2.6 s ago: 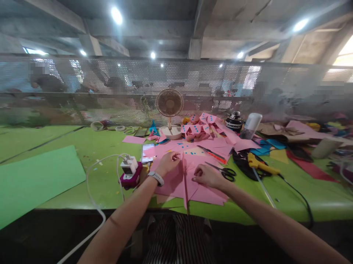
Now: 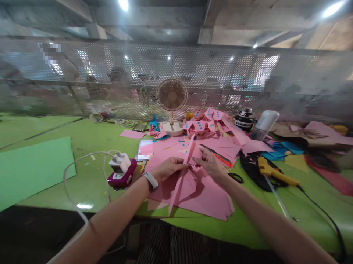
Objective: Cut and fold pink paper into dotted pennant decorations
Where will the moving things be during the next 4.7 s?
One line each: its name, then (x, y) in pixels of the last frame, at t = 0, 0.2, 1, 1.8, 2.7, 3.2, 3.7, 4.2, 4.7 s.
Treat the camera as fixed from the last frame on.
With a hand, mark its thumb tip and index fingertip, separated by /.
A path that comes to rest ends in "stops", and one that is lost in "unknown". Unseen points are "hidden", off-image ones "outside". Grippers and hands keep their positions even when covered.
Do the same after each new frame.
folded pink paper piece: (185, 167) (186, 167) (185, 160) (180, 159) (179, 156) (179, 154) (181, 147) stops
left hand: (191, 167)/(188, 170) (191, 165)/(183, 172) (186, 157)/(184, 164) (181, 152)/(174, 158) (181, 153)/(180, 157) (182, 154)/(183, 158) stops
right hand: (193, 158)/(194, 150) (195, 154)/(196, 149) (190, 163)/(196, 170) (194, 176)/(179, 172) (191, 175)/(181, 173) (190, 172)/(183, 169) (192, 165)/(190, 162) (191, 168)/(188, 167) (191, 164)/(190, 163)

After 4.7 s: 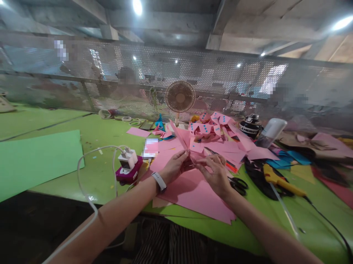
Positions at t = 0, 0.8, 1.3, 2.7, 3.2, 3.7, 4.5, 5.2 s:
left hand: (190, 153)/(191, 157) (192, 154)/(196, 157) (192, 154)/(197, 157) (197, 159)/(201, 159) (196, 159)/(201, 159) (195, 158)/(199, 158) (194, 156)/(194, 159) (194, 156)/(194, 158)

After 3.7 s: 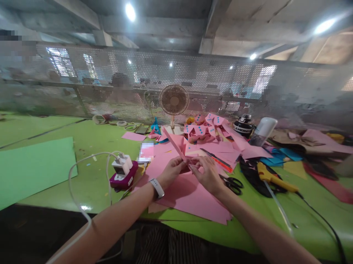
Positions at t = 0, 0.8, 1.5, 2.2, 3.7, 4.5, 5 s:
folded pink paper piece: (183, 150) (182, 150) (184, 151) (182, 151) (186, 154) (198, 158) (190, 154)
left hand: (190, 161)/(195, 160) (189, 159)/(190, 161) (189, 159)/(189, 160) (187, 158)/(185, 160) (195, 169)/(188, 163) (182, 170)/(182, 174) (176, 153)/(174, 153)
right hand: (191, 166)/(191, 161) (191, 165)/(191, 171) (195, 161)/(192, 170) (191, 165)/(189, 172) (196, 162)/(197, 174) unknown

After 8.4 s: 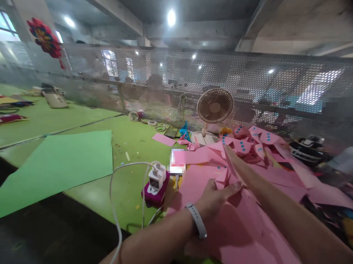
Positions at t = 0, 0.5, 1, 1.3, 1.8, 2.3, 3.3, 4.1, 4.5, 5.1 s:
folded pink paper piece: (230, 175) (228, 171) (227, 171) (234, 171) (236, 171) (230, 167) (225, 167) stops
flat pink paper offcut: (223, 164) (258, 165) (296, 184) stops
left hand: (242, 183)/(244, 186) (240, 183)/(235, 184) (239, 183)/(230, 185) (243, 188)/(232, 188) (249, 193)/(241, 196) (235, 177)/(235, 182) (234, 178)/(228, 186) (230, 175)/(227, 182) (228, 176)/(228, 180) (233, 179)/(231, 181)

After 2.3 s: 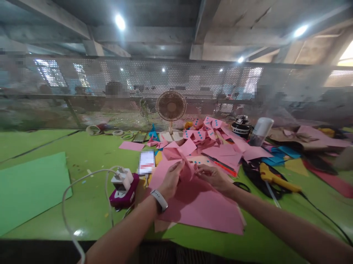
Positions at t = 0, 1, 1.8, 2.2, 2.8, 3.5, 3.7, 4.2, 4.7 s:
left hand: (187, 162)/(190, 166) (187, 163)/(185, 171) (184, 161)/(185, 168) (184, 162)/(186, 166) stops
right hand: (197, 173)/(197, 177) (191, 168)/(193, 177) stops

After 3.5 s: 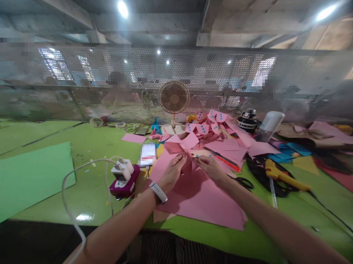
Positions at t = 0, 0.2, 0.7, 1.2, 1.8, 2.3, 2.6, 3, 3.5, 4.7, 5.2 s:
left hand: (190, 158)/(190, 159) (189, 158)/(190, 158) (191, 160)/(191, 161) (190, 158)/(189, 160) (188, 155)/(187, 158) (186, 157)/(187, 157) (188, 157)/(188, 157) (186, 156)/(187, 155) (187, 155)/(188, 156) (194, 163)/(189, 158) (195, 164)/(190, 160)

